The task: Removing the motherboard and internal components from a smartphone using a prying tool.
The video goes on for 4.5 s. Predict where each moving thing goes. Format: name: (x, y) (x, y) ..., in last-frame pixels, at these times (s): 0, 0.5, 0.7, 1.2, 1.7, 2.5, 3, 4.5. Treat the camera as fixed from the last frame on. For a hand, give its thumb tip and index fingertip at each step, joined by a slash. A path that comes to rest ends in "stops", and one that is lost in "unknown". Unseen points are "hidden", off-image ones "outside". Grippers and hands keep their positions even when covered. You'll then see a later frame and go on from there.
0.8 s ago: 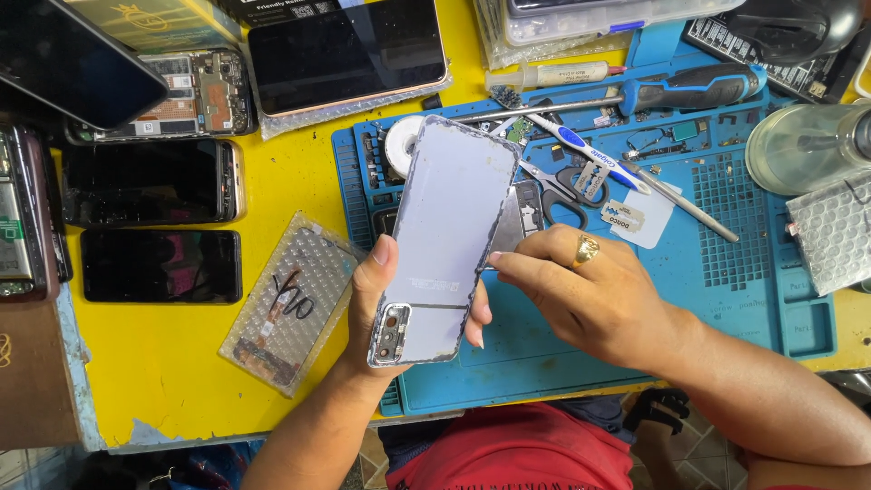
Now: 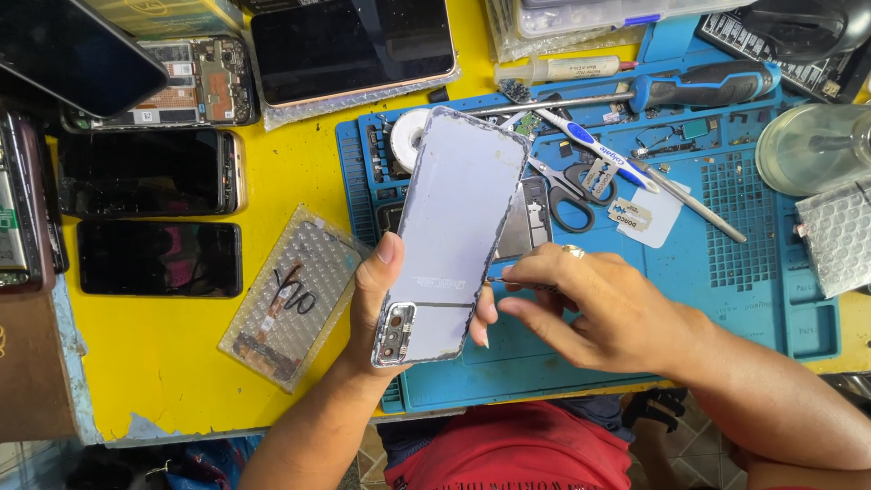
lavender phone back cover: (450, 237) (450, 235) (452, 236) (452, 238) (450, 236) (456, 247) (452, 264) (447, 263)
small metal prying blade: (495, 279) (506, 260) (498, 262) (494, 270) (501, 269) (498, 270) (528, 241) (517, 260)
left hand: (388, 237)/(492, 258) (390, 236)/(490, 252) (391, 236)/(491, 256) (394, 235)/(492, 252) (388, 239)/(490, 253) (397, 256)/(494, 264) (397, 275)/(499, 259) (393, 267)/(496, 259)
right hand: (515, 309)/(509, 278) (536, 269)/(514, 250) (526, 272)/(512, 253) (531, 270)/(502, 260) (519, 287)/(511, 266) (527, 273)/(506, 257) (544, 247)/(539, 228) (528, 272)/(525, 249)

